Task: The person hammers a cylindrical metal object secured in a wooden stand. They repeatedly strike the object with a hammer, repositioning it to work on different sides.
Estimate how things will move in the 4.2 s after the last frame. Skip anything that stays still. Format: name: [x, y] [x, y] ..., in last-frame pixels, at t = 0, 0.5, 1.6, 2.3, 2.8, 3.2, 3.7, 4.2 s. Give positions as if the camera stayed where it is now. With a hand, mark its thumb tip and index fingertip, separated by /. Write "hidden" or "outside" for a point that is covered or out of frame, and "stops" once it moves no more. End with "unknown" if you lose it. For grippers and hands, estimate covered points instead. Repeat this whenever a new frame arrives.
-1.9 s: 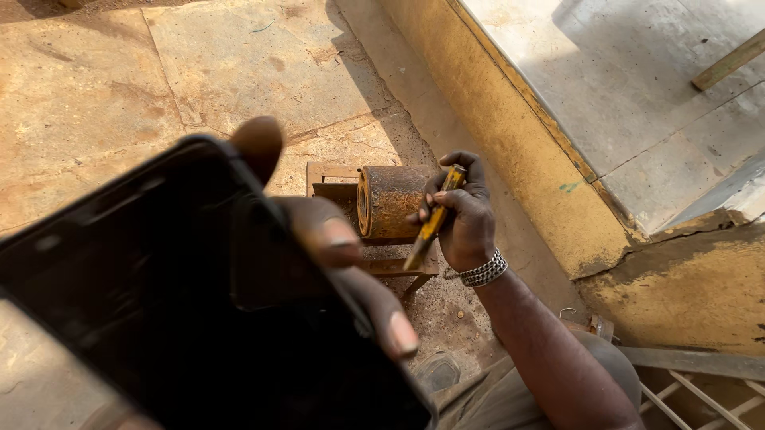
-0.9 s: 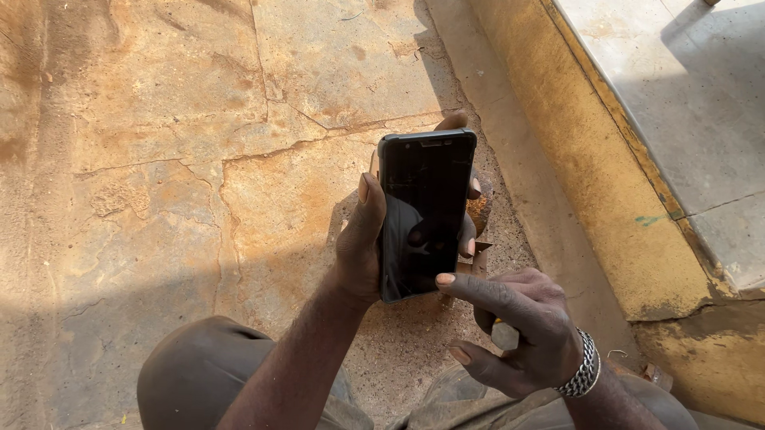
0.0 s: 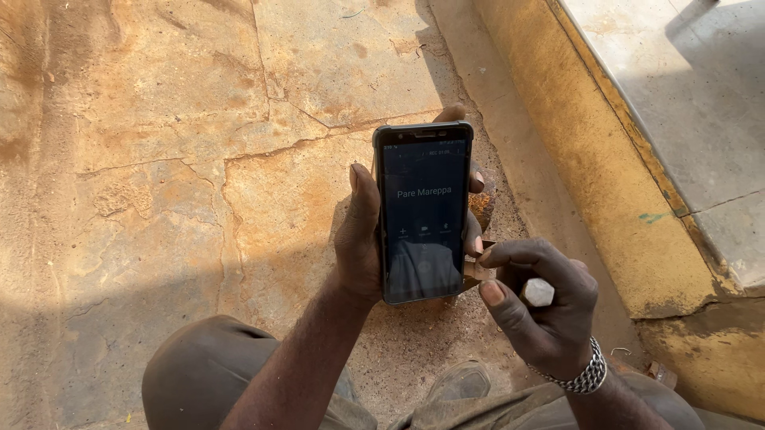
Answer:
black smartphone: [423, 213] [438, 208] [693, 228] [724, 237] stops
yellow steel chisel: [537, 293] [492, 282] [610, 258] [505, 196] [484, 197] [445, 169] [435, 159] [431, 162]
rusty metal cylinder: [482, 199] [482, 199] [482, 199] [482, 199] [438, 184] [430, 179] stops
left hand: [347, 166]/[445, 127] [349, 168]/[443, 127] [339, 111]/[391, 107] [464, 228]/[450, 207] [451, 225]/[443, 226] [432, 221]/[410, 192] [432, 218]/[416, 193] [435, 240]/[417, 190]
right hand: [486, 282]/[487, 257] [463, 283]/[450, 286] [666, 238]/[662, 242] [534, 184]/[559, 165] [482, 195]/[515, 163] [435, 175]/[451, 149] [430, 163]/[442, 140] [433, 163]/[440, 142]

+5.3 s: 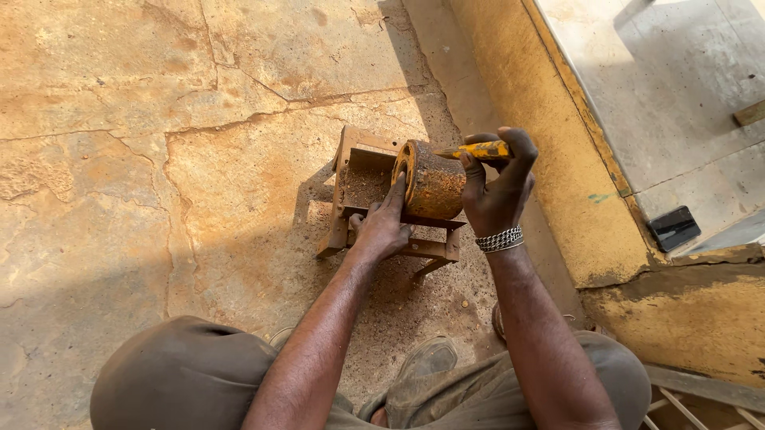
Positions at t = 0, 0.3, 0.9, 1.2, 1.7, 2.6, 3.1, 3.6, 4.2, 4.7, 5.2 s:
yellow steel chisel: [476, 150] [477, 156] [456, 159] [472, 156] [473, 155] [475, 156] [466, 158] [484, 162] [510, 160] stops
right hand: [457, 149]/[483, 132] [459, 150]/[486, 137] [465, 153]/[487, 140] [468, 148]/[491, 136] [468, 155]/[490, 142] [481, 147]/[506, 134] [474, 153]/[499, 140] [492, 156]/[519, 146] [498, 162]/[523, 151] stops

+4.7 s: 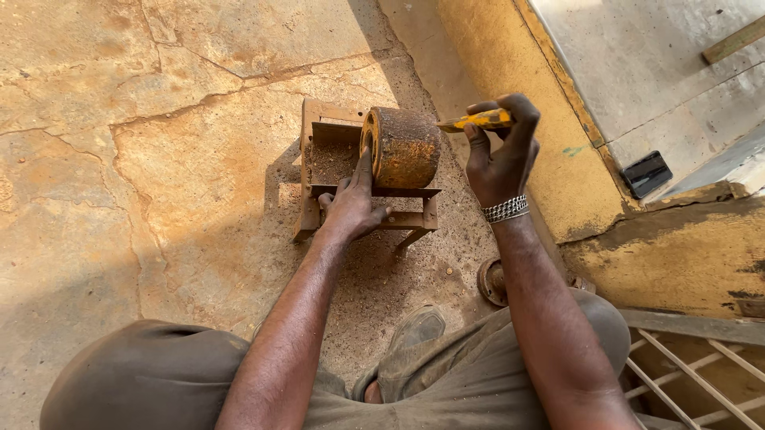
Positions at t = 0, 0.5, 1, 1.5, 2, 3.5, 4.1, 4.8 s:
yellow steel chisel: [478, 121] [479, 123] [462, 117] [427, 118] [429, 114] [406, 112] [402, 124] [394, 117]
right hand: [464, 119]/[489, 104] [461, 124]/[490, 109] [447, 117]/[469, 104] [414, 120]/[432, 104] [415, 108]/[433, 95] [399, 100]/[412, 88] [401, 116]/[414, 105] [400, 117]/[411, 102]

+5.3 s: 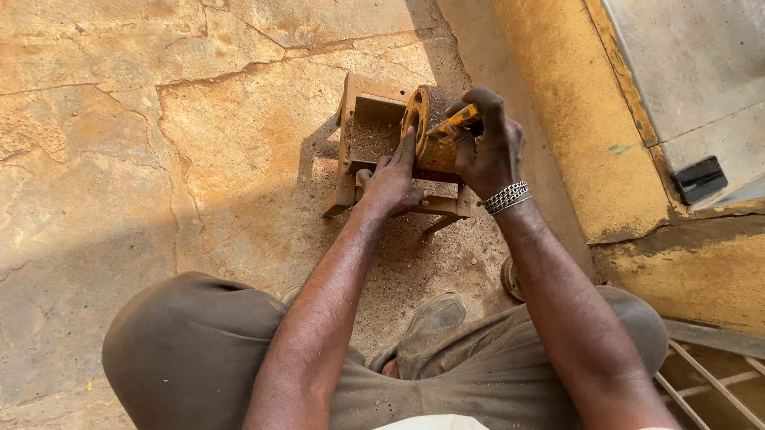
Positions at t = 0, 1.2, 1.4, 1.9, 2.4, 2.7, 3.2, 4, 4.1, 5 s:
yellow steel chisel: [455, 119] [466, 116] [491, 113] [488, 115] [483, 109] [467, 109] [473, 105] [489, 106] [499, 108] [442, 215]
rusty metal cylinder: [436, 133] [437, 129] [442, 129] [440, 129] [439, 131] [437, 130] [436, 131] [440, 132] [444, 131] [426, 233]
left hand: [429, 199]/[407, 129] [429, 200]/[405, 131] [428, 198]/[405, 130] [428, 200]/[406, 131] [427, 200]/[406, 131] [427, 199]/[405, 131] [427, 200]/[405, 131] [425, 200]/[402, 131] [425, 199]/[401, 131] [420, 254]/[409, 205]
right hand: [461, 115]/[482, 101] [471, 112]/[498, 100] [474, 107]/[499, 96] [475, 110]/[499, 98] [472, 100]/[499, 84] [474, 103]/[499, 91] [476, 95]/[513, 78] [483, 105]/[507, 93] [486, 98]/[508, 89] [440, 215]/[448, 193]

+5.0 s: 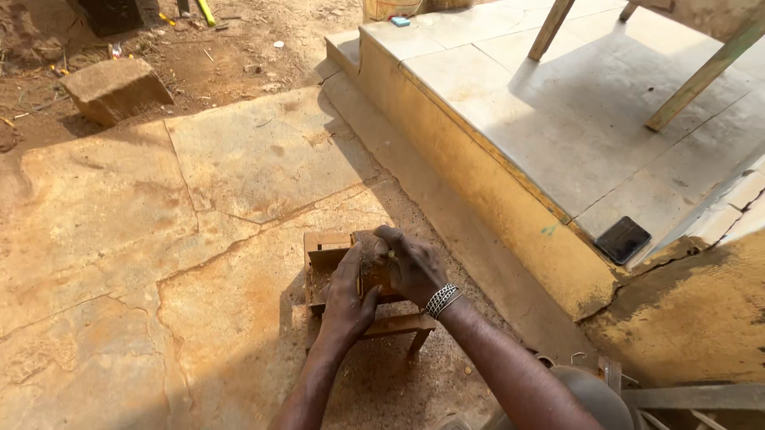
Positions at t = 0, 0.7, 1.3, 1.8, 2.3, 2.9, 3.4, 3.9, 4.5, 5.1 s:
yellow steel chisel: [380, 250] [385, 130] [380, 141] [382, 140] [389, 133] [388, 124] [392, 130] [395, 121] [401, 137] [396, 127]
rusty metal cylinder: [380, 268] [405, 164] [389, 155] [384, 156] [388, 159] [389, 155] [387, 159] [389, 158] [387, 159] [383, 157]
left hand: [377, 288]/[357, 246] [404, 139]/[398, 127] [399, 139]/[393, 124] [397, 142]/[391, 127] [400, 136]/[393, 125] [409, 133]/[402, 123] [407, 133]/[403, 124] [409, 128]/[402, 121] [414, 138]/[410, 126] [404, 133]/[401, 121]
right hand: [381, 250]/[378, 229] [449, 191]/[459, 153] [409, 207]/[419, 147] [404, 212]/[416, 152] [403, 213]/[420, 149] [400, 211]/[417, 145] [401, 214]/[416, 146] [398, 211]/[416, 142] [401, 211]/[415, 147] [397, 211]/[409, 149]

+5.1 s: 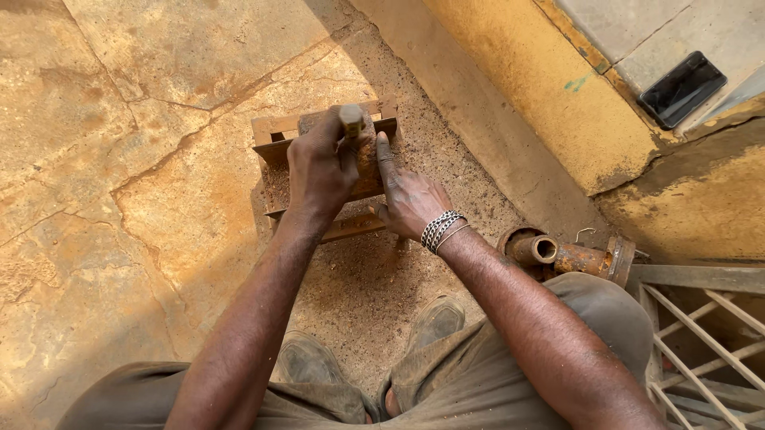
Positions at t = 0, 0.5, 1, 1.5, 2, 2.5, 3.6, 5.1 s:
yellow steel chisel: [351, 122] [344, 101] [362, 91] [368, 96] [345, 115] [342, 116] [339, 107] [319, 120]
left hand: [363, 127]/[356, 113] [356, 115]/[351, 94] [367, 114]/[364, 98] [375, 112]/[372, 97] [366, 127]/[362, 115] [363, 124]/[359, 114] [354, 123]/[348, 111] [341, 122]/[337, 117]

